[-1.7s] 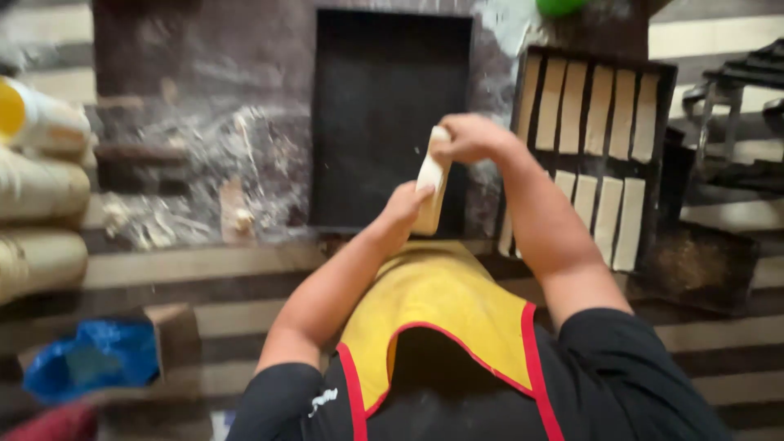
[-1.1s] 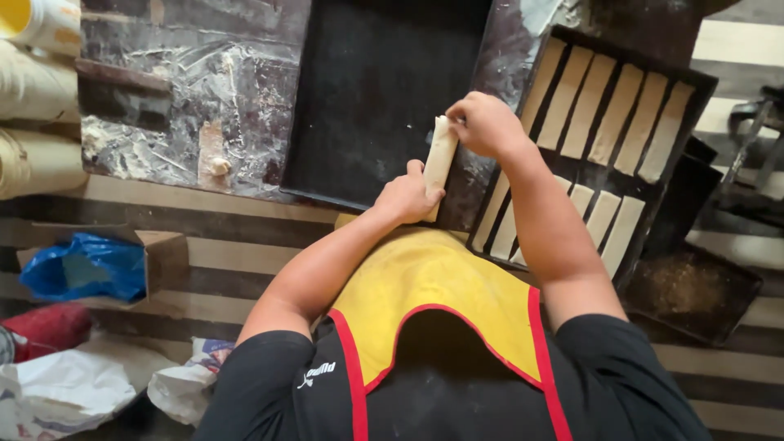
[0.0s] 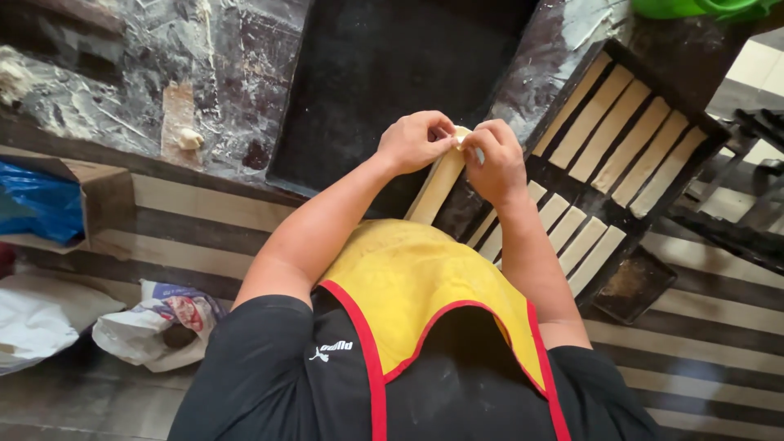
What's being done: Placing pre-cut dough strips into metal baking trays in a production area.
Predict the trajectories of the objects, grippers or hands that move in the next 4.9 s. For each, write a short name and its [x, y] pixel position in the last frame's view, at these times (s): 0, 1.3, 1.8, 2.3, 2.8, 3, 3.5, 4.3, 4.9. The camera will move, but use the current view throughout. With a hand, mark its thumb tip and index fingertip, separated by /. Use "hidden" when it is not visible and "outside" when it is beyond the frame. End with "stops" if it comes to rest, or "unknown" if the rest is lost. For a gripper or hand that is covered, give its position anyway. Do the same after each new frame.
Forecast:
stack of dough strips: [440, 181] [426, 196] stops
pale dough strip: hidden [481, 51] [478, 49] [475, 74] stops
pale dough strip: hidden hidden hidden [452, 80] [447, 53] [448, 52] [444, 67] stops
pale dough strip: hidden hidden hidden hidden hidden hidden hidden [406, 195] [399, 1]
left hand: [455, 140]/[447, 133] [477, 90]/[454, 57] [469, 94]/[454, 42] [445, 89]/[421, 69] [441, 91]/[430, 61] [443, 90]/[428, 51] [426, 90]/[403, 62] [389, 50]/[377, 47] [403, 46]/[383, 26]
right hand: [467, 146]/[468, 142] [489, 103]/[496, 95] [447, 161]/[451, 148] [453, 127]/[473, 96] [441, 173]/[446, 163] [434, 175]/[438, 169] [444, 140]/[461, 113] [409, 145]/[406, 136] [445, 161]/[450, 144]

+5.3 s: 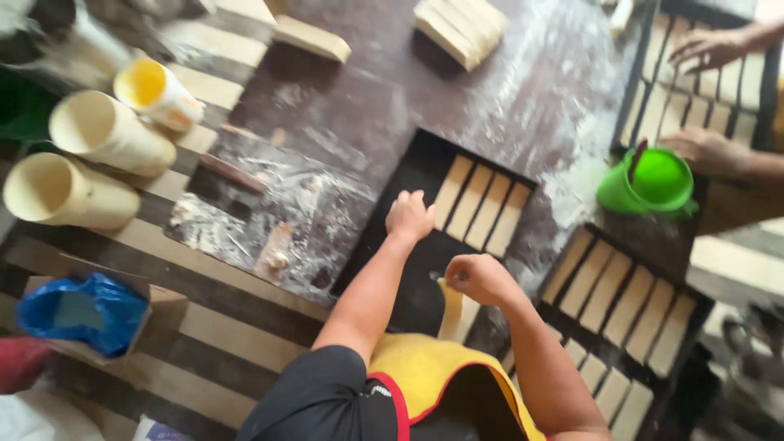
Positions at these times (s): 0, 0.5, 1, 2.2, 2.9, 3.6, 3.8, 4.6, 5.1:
pale dough strip: [451, 309] [422, 196] [422, 167] [421, 176] stops
pale dough strip: hidden hidden hidden [451, 314] [385, 209] [403, 179] [404, 175] [406, 158] [406, 158]
pale dough strip: hidden hidden hidden hidden hidden hidden hidden [431, 285] [451, 270]
left hand: [432, 204]/[421, 194] [412, 220]/[407, 203] [416, 193]/[413, 181] [404, 250]/[390, 221] [391, 250]/[377, 243] [409, 214]/[400, 204] [412, 215]/[401, 204] [429, 296]/[420, 270] [448, 295]/[441, 260]
right hand: [450, 282]/[450, 277] [464, 261]/[479, 247] [472, 276]/[476, 268] [458, 288]/[459, 284] [457, 260]/[464, 253] [478, 288]/[480, 279] [477, 287]/[480, 282] [476, 275]/[478, 263] [476, 270]/[479, 265]

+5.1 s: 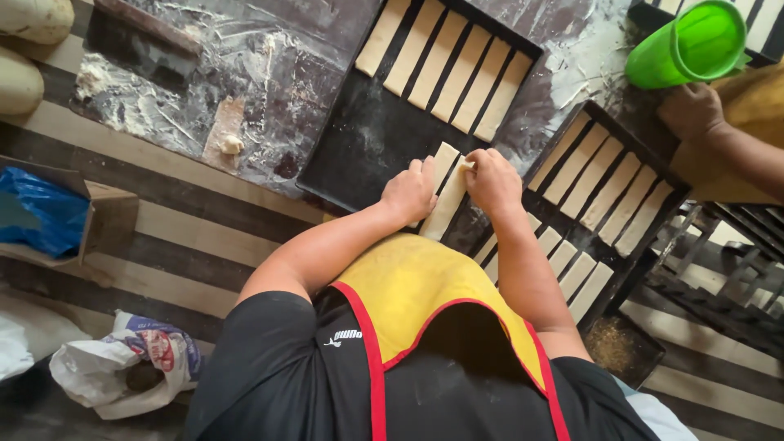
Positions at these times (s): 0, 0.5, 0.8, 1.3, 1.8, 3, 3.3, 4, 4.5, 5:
pale dough strip: hidden [442, 162] [418, 139] [421, 141] [402, 166] stops
pale dough strip: hidden hidden hidden hidden [399, 127] [377, 190] stops
pale dough strip: hidden hidden hidden hidden hidden hidden [408, 180] [362, 108] [360, 121] [385, 142]
left hand: [436, 198]/[427, 157] [426, 199]/[432, 178] [405, 174]/[390, 138] [415, 198]/[408, 155] [384, 168]/[366, 142] [383, 178]/[366, 145] [406, 201]/[412, 175] [357, 148]/[341, 114] [343, 162]/[336, 129] [381, 178]/[379, 160]
right hand: [468, 167]/[471, 161] [452, 139]/[450, 132] [468, 148]/[469, 139] [445, 165]/[451, 158] [432, 139]/[441, 122] [459, 157]/[464, 152] [418, 143]/[420, 136] [441, 174]/[459, 137] [446, 171]/[465, 135] [400, 145]/[421, 102]

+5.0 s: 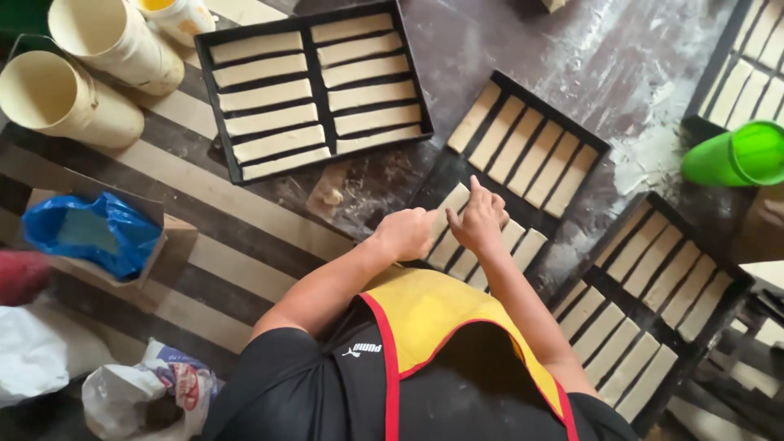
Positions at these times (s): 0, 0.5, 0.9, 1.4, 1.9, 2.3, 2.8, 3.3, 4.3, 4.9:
black baking tray: [508, 190] [508, 190] [508, 190] [508, 190] [508, 190] [508, 190] [508, 190] [508, 190] [508, 190] [561, 212]
pale dough strip: [448, 208] [422, 227] stops
pale dough strip: hidden hidden hidden outside outside [434, 128] [414, 191] [411, 170] [466, 185] [500, 242]
left hand: [431, 240]/[432, 223] [349, 225]/[359, 216] [341, 223]/[347, 214] [348, 221]/[348, 207] [351, 223]/[348, 210] [355, 218]/[352, 204] [402, 222]/[410, 207] [390, 210]/[390, 175] [434, 206]/[445, 185] [429, 198]/[443, 167]
right hand: [451, 213]/[475, 179] [467, 205]/[483, 183] [417, 160]/[424, 134] [424, 141]/[433, 128] outside [430, 109]/[419, 109] [420, 179]/[412, 161] [428, 157]/[436, 138] [518, 224]/[529, 205] [521, 285]/[532, 274]

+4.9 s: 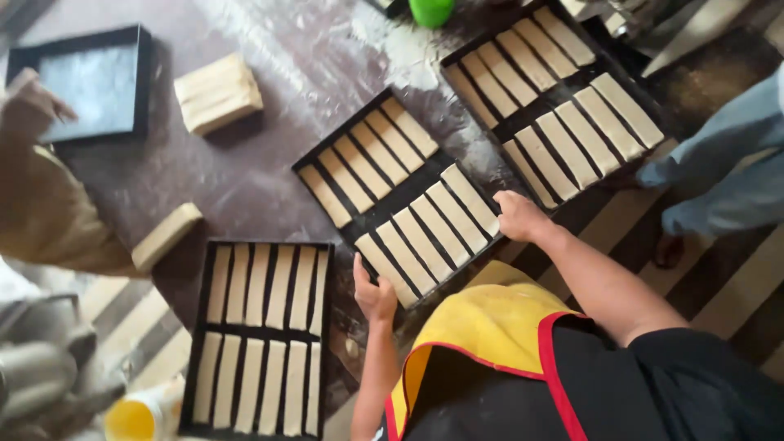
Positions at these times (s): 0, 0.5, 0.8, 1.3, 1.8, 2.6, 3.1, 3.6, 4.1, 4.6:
black baking tray: [398, 200] [429, 196] [455, 187] [448, 209] [413, 262] stops
black baking tray with dough strips: [260, 337] [260, 337] [260, 337] [260, 337] [260, 337] [256, 353] [244, 372] [291, 319] [399, 223] [480, 166]
left hand: [378, 275]/[356, 253] [377, 273]/[376, 255] [396, 252]/[400, 235] [407, 236]/[413, 219] [361, 306]/[356, 298] [315, 409]/[302, 414] outside [292, 417]/[271, 398] [323, 297]/[310, 267] [371, 213]/[368, 186]
right hand: [503, 211]/[498, 195] [523, 221]/[526, 204] [563, 218]/[569, 199] [583, 225]/[594, 205] [488, 220]/[485, 202] [333, 259]/[334, 248] [354, 264]/[345, 266] [414, 275]/[411, 253] [533, 248]/[545, 241] [576, 225]/[580, 220]

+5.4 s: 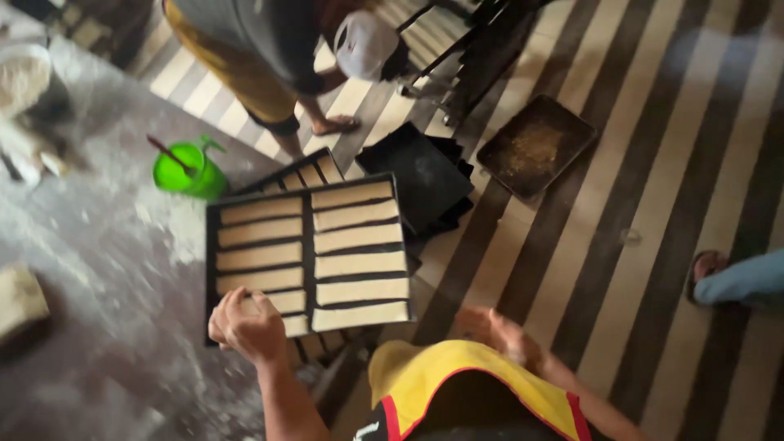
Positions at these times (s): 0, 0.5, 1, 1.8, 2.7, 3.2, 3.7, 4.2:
empty black baking tray: [414, 175] [414, 175] [414, 175] [414, 175] [453, 188] [549, 279] [559, 391] outside
left hand: [255, 297]/[242, 291] [253, 324]/[251, 321] [366, 338]/[331, 318] [444, 253]/[426, 250] unknown

